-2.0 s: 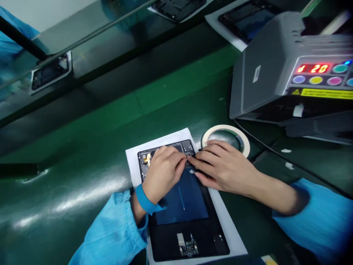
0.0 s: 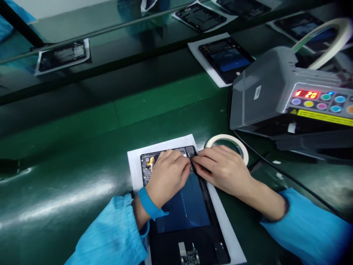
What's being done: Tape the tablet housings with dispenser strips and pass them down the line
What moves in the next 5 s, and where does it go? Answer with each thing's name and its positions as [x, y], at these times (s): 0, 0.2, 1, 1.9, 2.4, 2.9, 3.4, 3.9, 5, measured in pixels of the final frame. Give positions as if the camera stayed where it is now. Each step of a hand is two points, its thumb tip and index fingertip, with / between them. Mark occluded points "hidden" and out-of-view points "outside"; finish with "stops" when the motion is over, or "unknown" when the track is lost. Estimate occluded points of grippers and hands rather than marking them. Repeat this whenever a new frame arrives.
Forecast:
black tablet housing on white sheet: [182, 208] [182, 207] [193, 202] [192, 202] [192, 202] [189, 205] [183, 199] [185, 205] [166, 196]
small white tape strip: [191, 160] [192, 160] [204, 162] [202, 162] [203, 161] [201, 161] [201, 161] [201, 161] hidden
long white tape strip: hidden hidden outside outside outside outside outside outside [146, 158]
left hand: [189, 164]/[189, 167] [189, 164]/[189, 167] [192, 159]/[189, 163] [192, 156]/[189, 163] [192, 157]/[189, 162] [194, 157]/[189, 163] [196, 156]/[187, 158] [187, 165]/[184, 165] [155, 186]/[152, 166]
right hand: [196, 161]/[195, 161] [196, 163]/[195, 163] [223, 170]/[210, 161] [216, 168]/[206, 165] [217, 167]/[206, 162] outside outside outside [153, 157]/[151, 155]

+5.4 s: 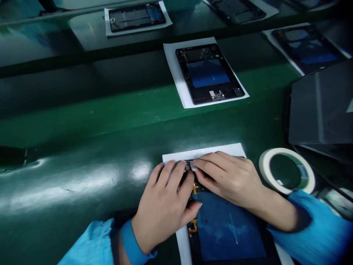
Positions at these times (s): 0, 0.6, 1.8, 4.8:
black tablet housing on white sheet: [227, 221] [228, 222] [214, 220] [58, 223]
long white tape strip: [192, 166] [187, 162] [39, 174] [39, 174]
left hand: [201, 202]/[193, 176] [197, 194]/[192, 168] [261, 176]/[249, 174] unknown
right hand: [198, 166]/[195, 164] [217, 185]/[203, 175] [272, 248]/[278, 246] unknown

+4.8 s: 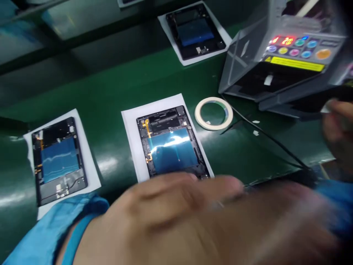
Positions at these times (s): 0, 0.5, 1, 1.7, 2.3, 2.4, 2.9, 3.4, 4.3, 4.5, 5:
black tablet housing on white sheet: [170, 147] [182, 160] [199, 170] [196, 167] [197, 164] [196, 165] [172, 166] [155, 155] [165, 172] [161, 173] [157, 167]
long white tape strip: hidden [177, 129] [139, 121] [138, 123] [139, 124] [139, 125] [145, 120] stops
small white tape strip: [268, 80] [268, 80] [268, 80] [268, 80] [268, 80] [268, 80] [268, 80] [256, 76] [186, 121] [188, 124] [187, 124]

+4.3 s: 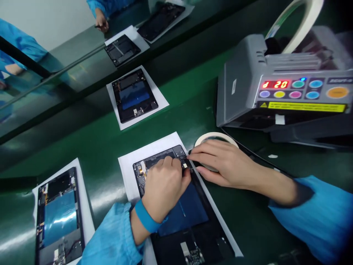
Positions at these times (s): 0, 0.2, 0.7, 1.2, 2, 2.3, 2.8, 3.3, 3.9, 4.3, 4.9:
black tablet housing on white sheet: [179, 208] [182, 207] [184, 207] [182, 210] [182, 205] [182, 208] [177, 215] [176, 219] stops
small white tape strip: [190, 163] [194, 168] [193, 170] [193, 173] [196, 182] [197, 187] [199, 188] [198, 192] [193, 182] [190, 169] [186, 167]
left hand: [183, 169]/[177, 172] [183, 166]/[178, 170] [177, 165]/[176, 171] [184, 173]/[187, 176] [186, 173]/[187, 179] [185, 171]/[183, 173] [184, 178]/[182, 180] [183, 179]/[181, 181] [183, 186]/[182, 180] [182, 186]/[180, 182] [182, 187]/[180, 183]
right hand: [197, 167]/[188, 160] [200, 168]/[190, 161] [200, 170]/[192, 164] [196, 170]/[190, 163] [198, 175]/[189, 167] [199, 180]/[191, 171] [200, 183]/[190, 175] [197, 189]/[187, 175] [196, 183]/[191, 172] [191, 170]/[187, 165] [189, 171]/[186, 168]

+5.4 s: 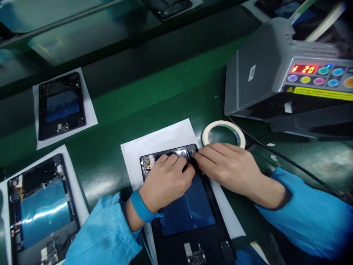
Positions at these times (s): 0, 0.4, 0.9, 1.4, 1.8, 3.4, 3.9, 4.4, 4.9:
black tablet housing on white sheet: [184, 205] [185, 206] [185, 205] [185, 205] [186, 207] [46, 258] [36, 240] stops
black tablet housing on white sheet: [61, 105] [61, 105] [61, 105] [61, 105] [61, 105] [15, 161] [165, 233] [175, 239] [189, 248]
small white tape strip: [193, 156] [195, 159] [194, 160] [192, 159] [190, 160] [53, 189] stops
small white tape strip: [288, 107] [288, 107] [288, 107] [288, 107] [288, 107] [288, 107] [288, 107] [286, 106] [213, 174]
left hand: [191, 173]/[187, 171] [191, 173]/[188, 171] [193, 173]/[189, 170] [192, 174]/[189, 170] [183, 183]/[182, 175] outside/[6, 260] unknown
right hand: [202, 157]/[198, 157] [202, 163]/[199, 160] [203, 163]/[199, 162] [202, 164]/[197, 161] [206, 171]/[194, 159] [66, 161]/[72, 159] [208, 256]/[208, 256] [292, 112]/[289, 105] [232, 173]/[228, 173]

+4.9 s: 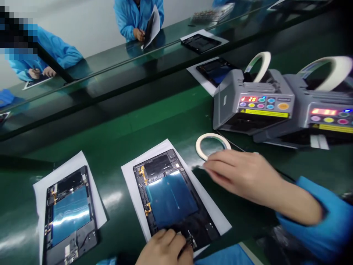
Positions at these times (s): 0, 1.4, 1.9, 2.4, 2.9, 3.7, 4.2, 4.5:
black tablet housing on white sheet: [172, 200] [173, 183] [170, 189] [166, 187] [165, 187] [167, 190] [177, 195] [180, 195]
small white tape strip: [197, 167] [180, 168] [179, 173] [173, 160] [174, 160] [173, 162] [177, 163] [177, 163]
left hand: [194, 248]/[189, 247] [172, 165]/[175, 169] [171, 165]/[174, 168] [171, 166]/[172, 169] [171, 166]/[172, 170] [171, 165]/[172, 169] [172, 164]/[172, 168] [174, 161]/[170, 169]
right hand: [209, 165]/[208, 166] [182, 168]/[175, 161] [183, 171]/[177, 165] [178, 159]/[175, 158] [178, 159]/[177, 160] [178, 162]/[177, 163] [205, 171]/[195, 159] [282, 175]/[273, 160]

